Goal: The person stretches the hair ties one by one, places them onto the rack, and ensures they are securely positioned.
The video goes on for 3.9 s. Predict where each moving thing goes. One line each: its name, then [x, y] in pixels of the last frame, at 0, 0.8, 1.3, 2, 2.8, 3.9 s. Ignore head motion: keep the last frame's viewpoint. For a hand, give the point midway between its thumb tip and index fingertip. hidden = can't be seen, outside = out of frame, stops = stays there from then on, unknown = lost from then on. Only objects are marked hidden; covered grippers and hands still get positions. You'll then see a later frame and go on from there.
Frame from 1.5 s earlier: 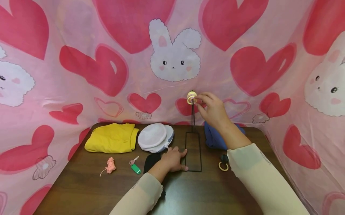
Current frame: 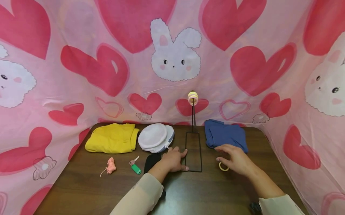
yellow-green hair tie: [223, 167] [224, 166] [220, 158] [210, 142] [201, 130] [196, 102]
right hand: [217, 155] [225, 167] [221, 160] [211, 145] [201, 133] [197, 104]

